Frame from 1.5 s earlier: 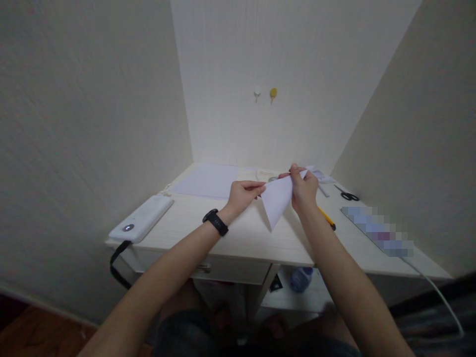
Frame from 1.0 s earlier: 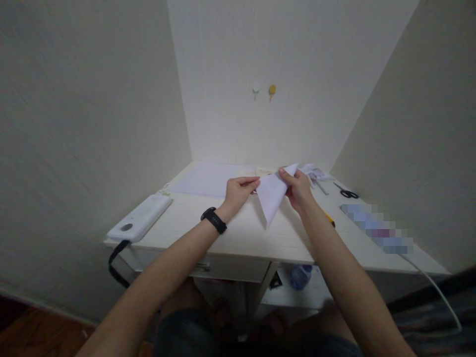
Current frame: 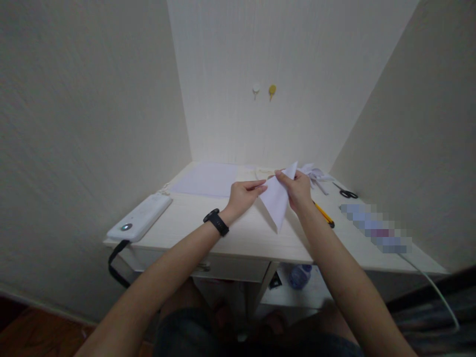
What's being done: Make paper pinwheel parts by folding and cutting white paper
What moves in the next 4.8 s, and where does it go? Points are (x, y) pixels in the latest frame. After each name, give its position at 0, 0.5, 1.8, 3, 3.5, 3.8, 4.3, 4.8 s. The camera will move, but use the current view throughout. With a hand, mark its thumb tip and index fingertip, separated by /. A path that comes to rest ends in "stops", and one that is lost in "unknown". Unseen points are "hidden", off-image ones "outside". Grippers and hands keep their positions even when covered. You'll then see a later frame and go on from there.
creased white paper square: (277, 198) (276, 198) (265, 177) (270, 187) (268, 194) stops
left hand: (267, 188)/(266, 181) (267, 188)/(266, 180) (258, 178)/(252, 171) (261, 182)/(260, 176) (263, 179)/(264, 174) (261, 179)/(264, 174) (262, 181)/(268, 176) (262, 182)/(269, 177)
right hand: (275, 171)/(277, 173) (276, 171)/(279, 171) (273, 173)/(274, 176) (275, 173)/(276, 175) (268, 178)/(270, 180) (270, 175)/(272, 179) (278, 167)/(280, 170) (282, 162)/(285, 166)

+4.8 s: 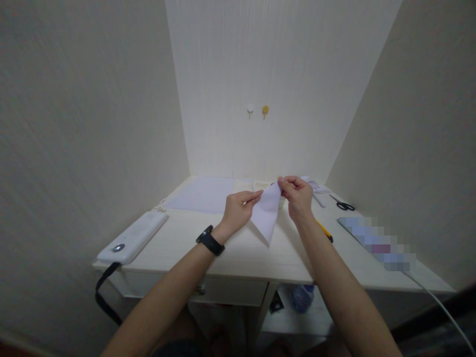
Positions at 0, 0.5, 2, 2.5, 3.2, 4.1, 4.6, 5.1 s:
creased white paper square: (267, 212) (268, 213) (262, 216) (264, 220) (259, 214) (262, 222) (257, 212) (256, 210)
left hand: (260, 198)/(266, 193) (260, 198)/(266, 194) (254, 200)/(258, 195) (258, 205)/(261, 201) (253, 200)/(254, 196) (257, 207)/(260, 202) (250, 199)/(252, 195) (246, 196)/(248, 192)
right hand: (278, 178)/(281, 182) (280, 177)/(282, 181) (267, 190)/(269, 196) (272, 192)/(274, 195) (262, 195)/(267, 203) (267, 197)/(272, 199) (260, 197)/(264, 205) (257, 202)/(263, 209)

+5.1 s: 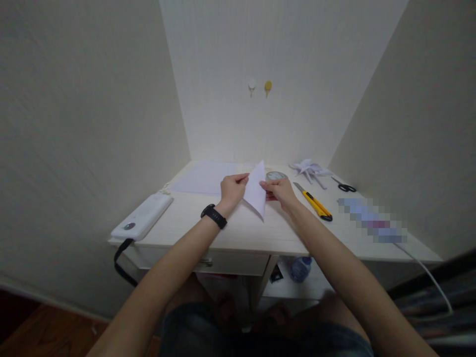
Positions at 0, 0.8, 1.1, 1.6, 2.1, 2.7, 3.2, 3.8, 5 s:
creased white paper square: (256, 191) (252, 185) (252, 183) (252, 174) (248, 172) (245, 170) (244, 168) (241, 167) (252, 172)
left hand: (247, 178)/(249, 174) (242, 175)/(243, 171) (241, 173)/(240, 170) (254, 173)/(254, 173) (248, 170)/(251, 174) (246, 168)/(249, 172) (243, 166)/(248, 167) (239, 164)/(246, 166) (260, 179)/(258, 177)
right hand: (258, 183)/(263, 190) (253, 190)/(260, 195) (253, 192)/(259, 195) (252, 185)/(258, 192) (247, 190)/(253, 197) (245, 195)/(250, 202) (245, 199)/(251, 203) (244, 197)/(253, 203) (256, 181)/(257, 185)

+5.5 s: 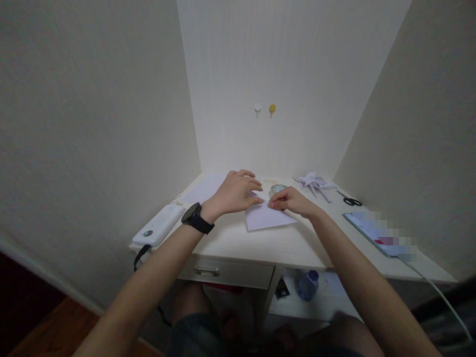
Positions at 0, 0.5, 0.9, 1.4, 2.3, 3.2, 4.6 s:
creased white paper square: (264, 216) (262, 229) (263, 230) (276, 240) (281, 243) (285, 246) (266, 226)
left hand: (261, 200)/(261, 195) (262, 218)/(261, 219) (262, 223)/(260, 224) (262, 232)/(254, 234) (277, 228)/(279, 231) (263, 234)/(264, 235) (261, 200)/(257, 207)
right hand: (269, 208)/(271, 212) (281, 226)/(283, 230) (289, 221)/(283, 214) (288, 230)/(291, 233) (290, 231)/(290, 234) (290, 233)/(292, 238) (278, 249)/(272, 226)

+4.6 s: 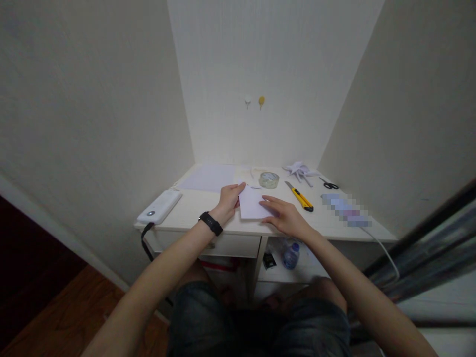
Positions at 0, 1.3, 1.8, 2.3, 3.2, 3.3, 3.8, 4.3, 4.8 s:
creased white paper square: (253, 203) (260, 199) (265, 197) (261, 201) (263, 217) (263, 217) (266, 222) (270, 226) (257, 222)
left hand: (248, 182)/(246, 189) (261, 202)/(261, 196) (251, 204)/(255, 195) (244, 204)/(248, 198) (255, 207)/(257, 201) (253, 208)/(254, 206) (261, 211)/(263, 213) (263, 211)/(263, 215) (251, 208)/(252, 212)
right hand: (262, 221)/(257, 203) (269, 209)/(266, 201) (275, 200)/(276, 194) (278, 208)/(275, 199) (269, 213)/(273, 217) (269, 213)/(272, 219) (271, 212)/(271, 216) (275, 214)/(275, 218) (302, 219)/(301, 224)

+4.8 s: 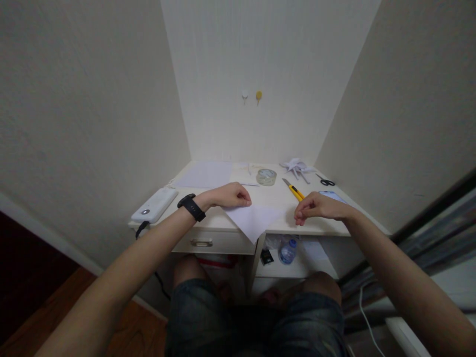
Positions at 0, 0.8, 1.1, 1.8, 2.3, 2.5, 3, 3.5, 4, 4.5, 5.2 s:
creased white paper square: (254, 219) (280, 213) (271, 191) (255, 196) (261, 190) (260, 188) (253, 185) (257, 187) (266, 182) (261, 196) (262, 210)
left hand: (248, 205)/(248, 209) (244, 208)/(241, 211) (254, 199)/(261, 185) (255, 193)/(258, 188) (256, 192)/(258, 188) (253, 192)/(256, 188) (251, 190)/(253, 184) (250, 188)/(253, 183) (255, 185)/(253, 185) (248, 196)/(245, 192) (261, 213)/(264, 204)
right hand: (298, 216)/(297, 221) (286, 202)/(294, 208) (280, 193)/(284, 197) (261, 204)/(263, 191) (268, 184)/(272, 188) (277, 178)/(277, 183) (285, 190)/(283, 177) (268, 195)/(267, 197) (280, 185)/(283, 190) (275, 201)/(279, 197) (260, 227)/(254, 211)

